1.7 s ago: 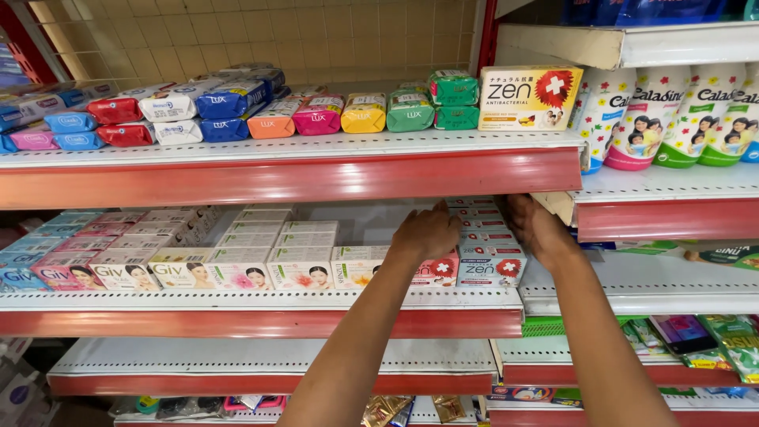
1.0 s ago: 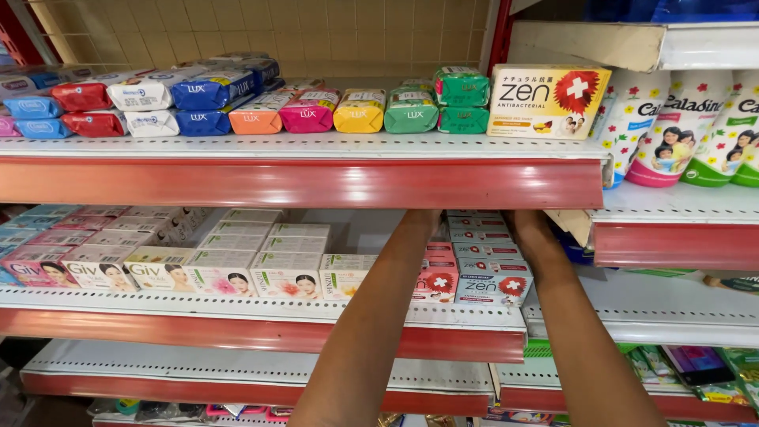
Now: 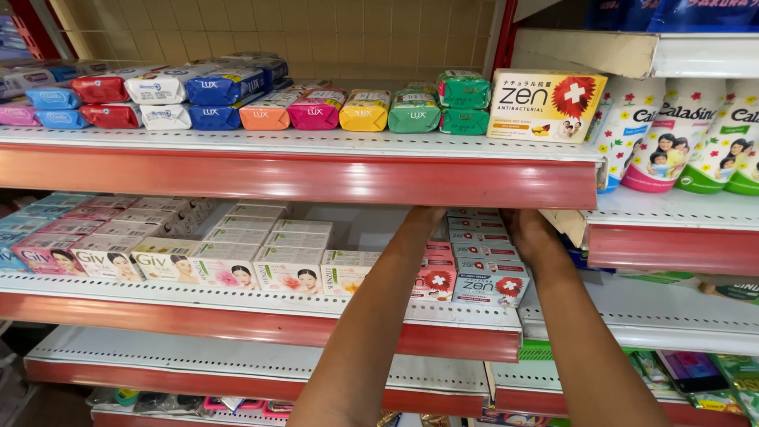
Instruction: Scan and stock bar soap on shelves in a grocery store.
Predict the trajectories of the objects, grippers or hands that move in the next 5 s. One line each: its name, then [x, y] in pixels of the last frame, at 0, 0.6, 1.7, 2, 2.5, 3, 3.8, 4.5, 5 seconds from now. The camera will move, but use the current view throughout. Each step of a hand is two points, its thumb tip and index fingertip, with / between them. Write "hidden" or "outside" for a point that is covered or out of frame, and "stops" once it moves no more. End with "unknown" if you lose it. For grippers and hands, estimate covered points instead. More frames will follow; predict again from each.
row of pale blue Zen soap boxes: [485, 257] [405, 265] hidden hidden hidden hidden hidden hidden hidden
left hand: [460, 151]/[454, 138] [321, 405]/[333, 336] outside outside outside outside outside outside outside
right hand: [511, 189]/[498, 191] [588, 328]/[567, 298] outside outside outside outside outside outside outside

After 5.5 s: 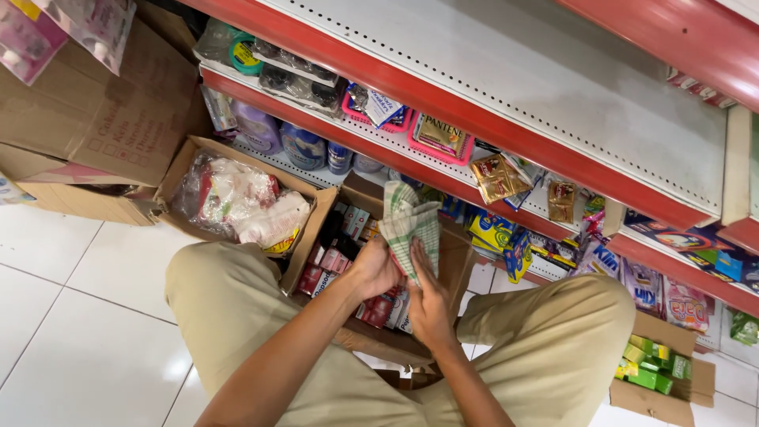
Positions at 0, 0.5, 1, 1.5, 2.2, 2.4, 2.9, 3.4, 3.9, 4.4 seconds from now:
pink Zen soap box: [416, 242] [415, 235] [414, 229] [391, 219] [395, 198] [393, 209] [356, 195] [323, 183] [346, 177] [338, 175]
green checked cloth: [410, 225] [434, 228] [423, 268] [486, 282] [418, 308] [540, 291] [449, 282] stops
black barcode scanner: [332, 229] [332, 229] [332, 229] [332, 229] [332, 229] [332, 229] [332, 229] [348, 251] [362, 253] [388, 255]
left hand: [398, 231]/[420, 232] [400, 226]/[406, 214] [412, 244]/[411, 205] [372, 205]/[382, 204] [384, 203]/[382, 207] [383, 211]/[382, 202] [340, 193]/[360, 187] [282, 183]/[308, 152] [309, 179]/[335, 159] [307, 174]/[334, 158]
right hand: [419, 280]/[420, 251] [420, 278]/[411, 245] [479, 248]/[471, 228] [560, 270]/[546, 250] [482, 288]/[470, 282] [582, 295]/[572, 272] [403, 299]/[406, 288] [348, 279]/[347, 271] [353, 276]/[343, 265] [391, 308]/[407, 259]

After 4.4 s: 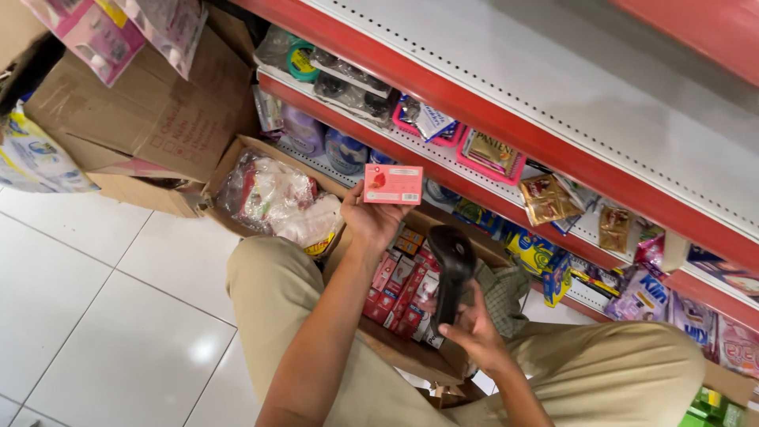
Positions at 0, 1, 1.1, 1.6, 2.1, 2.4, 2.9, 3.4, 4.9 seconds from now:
pink Zen soap box: [393, 185] [416, 215] [415, 215] [416, 208] [414, 220] [420, 224] [429, 226] [570, 232] outside
black barcode scanner: [452, 267] [466, 304] [464, 301] [464, 287] [435, 329] [423, 335] [429, 350] hidden hidden
left hand: [363, 182]/[389, 168] [384, 206]/[411, 194] [384, 206]/[412, 195] [384, 200]/[410, 188] [385, 211]/[408, 201] [390, 214]/[414, 206] [402, 220]/[420, 204] [588, 281]/[579, 248] outside
right hand: [438, 322]/[456, 273] [431, 305]/[430, 303] [431, 306]/[430, 302] [440, 302]/[440, 296] [448, 346]/[438, 326] [434, 354]/[431, 350] [434, 317]/[435, 312] [566, 274]/[578, 237] outside

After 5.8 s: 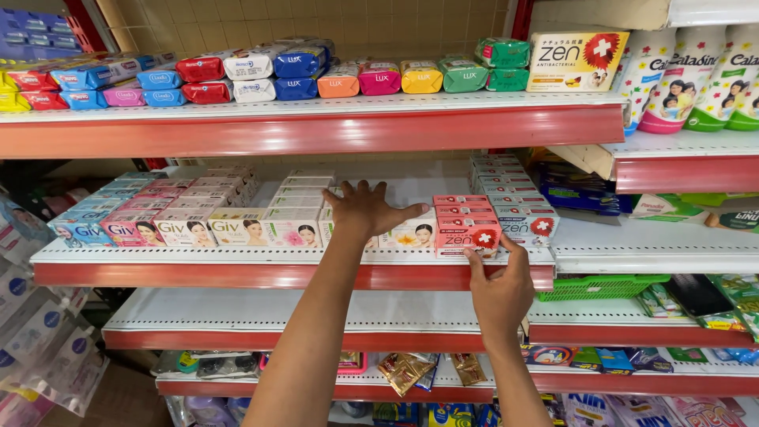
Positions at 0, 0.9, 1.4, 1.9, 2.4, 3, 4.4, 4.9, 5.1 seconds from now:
row of pink Zen soap boxes: [464, 209] [464, 209] [466, 209] [466, 207] [463, 200] [460, 200] [480, 208] stops
left hand: [426, 211]/[382, 183] [426, 212]/[383, 184] [426, 212]/[383, 184] [426, 212]/[383, 183] [425, 212]/[383, 184] [425, 213]/[382, 185] [477, 204]/[475, 190] [504, 225]/[478, 187] [502, 225]/[476, 186]
right hand: [466, 252]/[499, 241] [470, 252]/[501, 238] [471, 251]/[501, 227] [473, 246]/[505, 228] [470, 242]/[492, 214] [467, 239]/[487, 216] [519, 204]/[510, 200] [519, 195]/[515, 195] [507, 186]/[499, 177]

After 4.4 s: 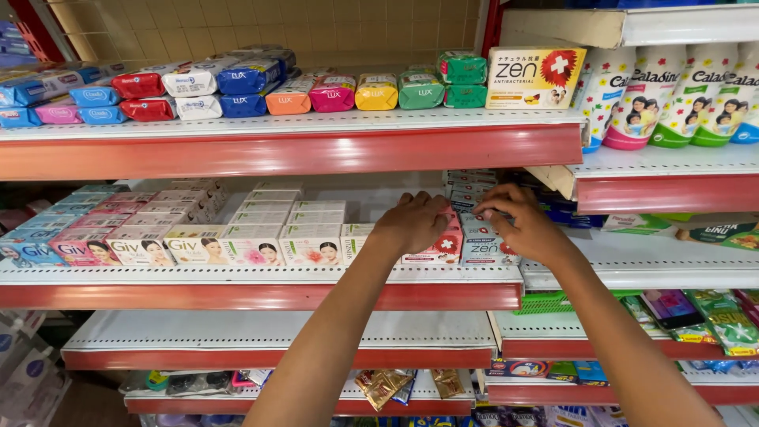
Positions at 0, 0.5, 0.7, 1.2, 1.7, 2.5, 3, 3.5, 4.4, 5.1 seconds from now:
left hand: [444, 219]/[444, 203] [469, 241]/[446, 200] stops
right hand: [486, 218]/[478, 214] [485, 209]/[482, 209] [474, 200]/[466, 190] [483, 208]/[479, 204] [483, 212]/[485, 200] [498, 207]/[502, 198] [471, 193]/[467, 181] [479, 196]/[471, 191] [461, 175]/[460, 159] [455, 185]/[454, 165]

